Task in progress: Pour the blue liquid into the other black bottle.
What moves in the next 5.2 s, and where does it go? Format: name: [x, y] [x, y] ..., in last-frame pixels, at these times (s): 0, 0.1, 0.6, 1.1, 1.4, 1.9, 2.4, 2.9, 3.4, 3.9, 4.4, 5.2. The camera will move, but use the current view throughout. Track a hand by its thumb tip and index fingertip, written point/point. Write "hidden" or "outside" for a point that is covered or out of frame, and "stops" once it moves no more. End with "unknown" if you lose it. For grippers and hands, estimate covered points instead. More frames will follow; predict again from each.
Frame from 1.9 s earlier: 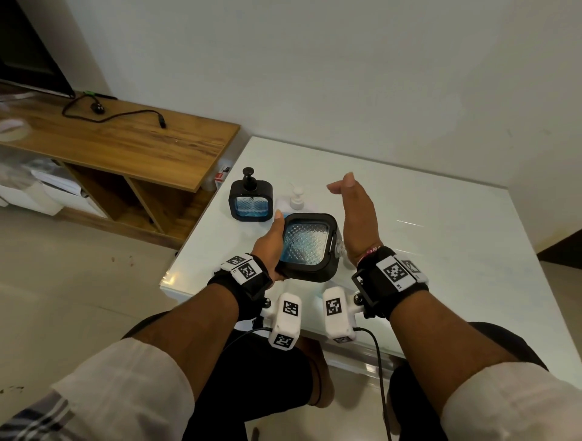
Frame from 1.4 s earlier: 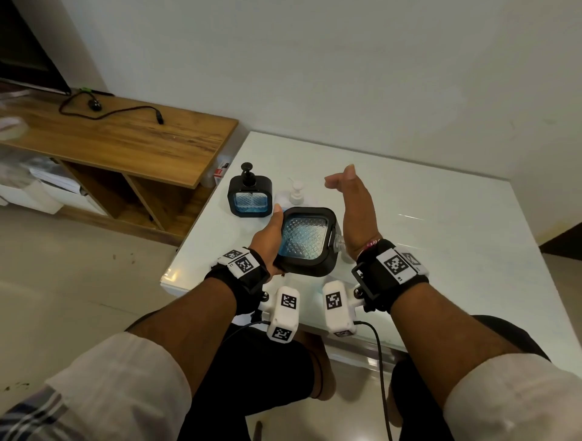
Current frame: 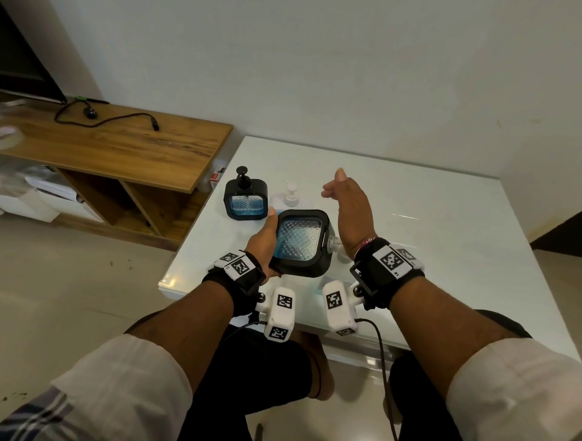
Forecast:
tall clear pump bottle: [332, 275] [332, 275] [332, 275] [332, 275] [332, 275] [337, 288] [333, 294] [331, 291] [332, 298] [340, 278] stops
left hand: [275, 207]/[292, 229] [276, 207]/[292, 230] [276, 206]/[292, 229] [278, 206]/[293, 231] [279, 206]/[295, 229] [280, 212]/[294, 235] [275, 218]/[290, 239] [271, 214]/[289, 236] [267, 214]/[282, 237] [267, 219]/[286, 238] [267, 216]/[282, 237] [270, 222]/[288, 239]
right hand: [341, 173]/[322, 191] [346, 170]/[324, 188] [344, 172]/[320, 186] [355, 168]/[332, 183] [379, 177]/[367, 188] [348, 223]/[330, 237] [345, 224]/[328, 254] [349, 219]/[330, 248] [351, 219]/[335, 253] [370, 157]/[343, 182] [348, 168]/[319, 194] [351, 174]/[324, 195]

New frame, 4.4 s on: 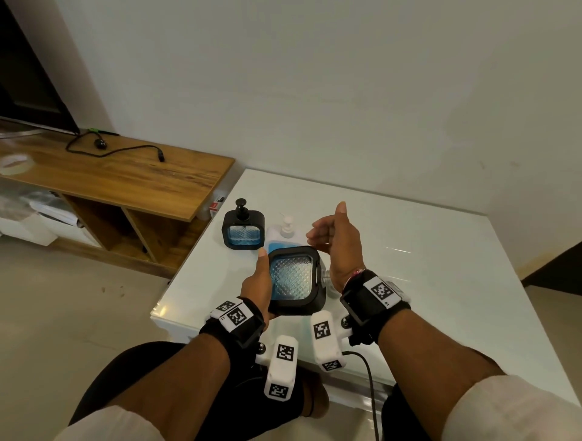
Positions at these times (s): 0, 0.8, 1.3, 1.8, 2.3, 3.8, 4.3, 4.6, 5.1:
right hand: [340, 206]/[312, 229] [342, 212]/[317, 231] [329, 209]/[309, 232] [334, 209]/[312, 230] [343, 209]/[317, 229] [359, 216]/[325, 234] [358, 209]/[328, 226] [357, 209]/[328, 224] [362, 211]/[332, 222]

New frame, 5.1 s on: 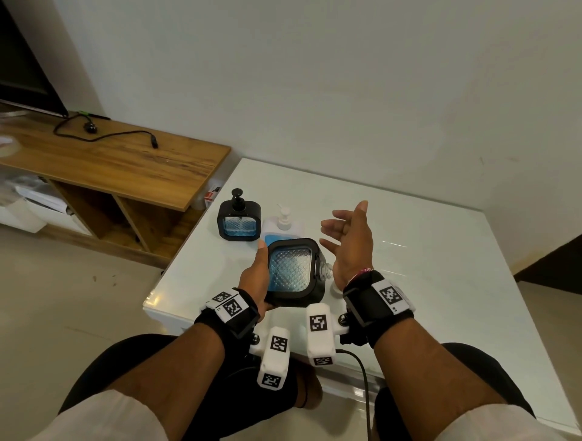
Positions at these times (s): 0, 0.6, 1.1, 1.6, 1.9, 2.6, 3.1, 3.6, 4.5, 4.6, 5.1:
right hand: [362, 204]/[331, 214] [357, 204]/[326, 216] [357, 203]/[325, 216] [358, 204]/[325, 217] [350, 205]/[321, 222] [370, 207]/[334, 218] [360, 205]/[326, 221] [352, 206]/[322, 221] [355, 207]/[325, 221] [349, 209]/[323, 225] [349, 209]/[323, 225]

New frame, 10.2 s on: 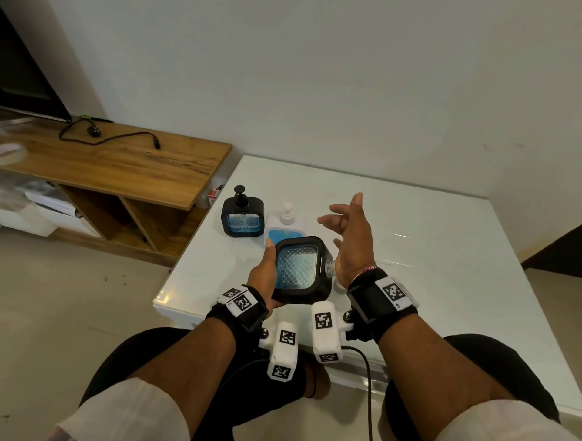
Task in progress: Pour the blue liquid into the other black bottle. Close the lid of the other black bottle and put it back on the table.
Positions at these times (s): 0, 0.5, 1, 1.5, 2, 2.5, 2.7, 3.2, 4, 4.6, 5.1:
black square dispenser bottle: [301, 269] [299, 270] [295, 270] [284, 253] [268, 238] [259, 217] [244, 219] [230, 214] [232, 217] [276, 246] [272, 241]
black pump lid with tube: hidden hidden hidden hidden [280, 273] [280, 273] [280, 273] [276, 278] [298, 232] [361, 165] [347, 164]
tall clear pump bottle: [336, 297] [336, 297] [336, 297] [340, 295] [348, 253] [347, 241] stops
left hand: [271, 238]/[288, 257] [268, 240]/[285, 258] [263, 241]/[284, 257] [249, 238]/[277, 246] [233, 231]/[261, 234] [227, 208]/[253, 216] [212, 210]/[241, 218] [199, 208]/[227, 215] [202, 205]/[228, 216] [241, 226]/[266, 233] [237, 227]/[263, 232]
right hand: [356, 198]/[327, 210] [367, 196]/[334, 207] [357, 200]/[355, 215] [344, 266]/[345, 264] [361, 229]/[351, 226] [344, 201]/[345, 198] [294, 222]/[295, 222] [264, 265]/[279, 262] [296, 226]/[304, 218] [353, 177]/[368, 146] [337, 179]/[356, 149]

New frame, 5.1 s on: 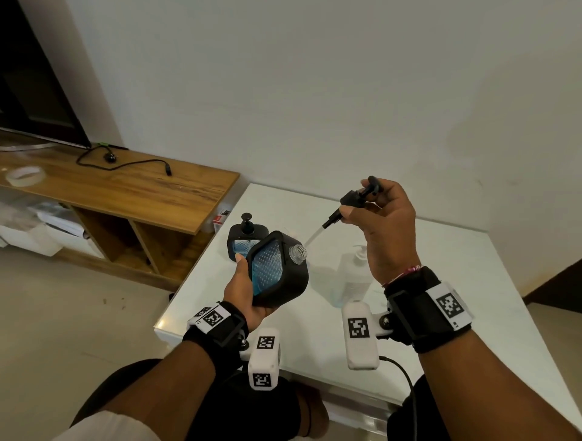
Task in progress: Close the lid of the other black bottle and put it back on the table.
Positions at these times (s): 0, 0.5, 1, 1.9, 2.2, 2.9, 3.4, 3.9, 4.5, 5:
black square dispenser bottle: [276, 269] [276, 270] [277, 268] [279, 268] [279, 269] [280, 271] [288, 277] [301, 282] [291, 272] [301, 273]
black pump lid with tube: [351, 200] [316, 238] [310, 240] [313, 241] [314, 242] [311, 244] [322, 243] [317, 245] [291, 242] [304, 242]
left hand: [243, 254]/[268, 260] [244, 255]/[264, 262] [245, 255]/[266, 260] [246, 254]/[266, 260] [245, 254]/[266, 261] [245, 258]/[266, 263] [261, 267]/[275, 270] [301, 289]/[291, 263] [291, 278]/[279, 260] [302, 276]/[289, 261]
right hand: [341, 213]/[359, 186] [309, 252]/[313, 230] [294, 244]/[303, 238] [296, 245]/[311, 212] [295, 242]/[315, 218] [294, 247]/[310, 215] [305, 242]/[325, 225] [307, 258]/[308, 222] [353, 231]/[361, 221] [360, 249]/[361, 253]

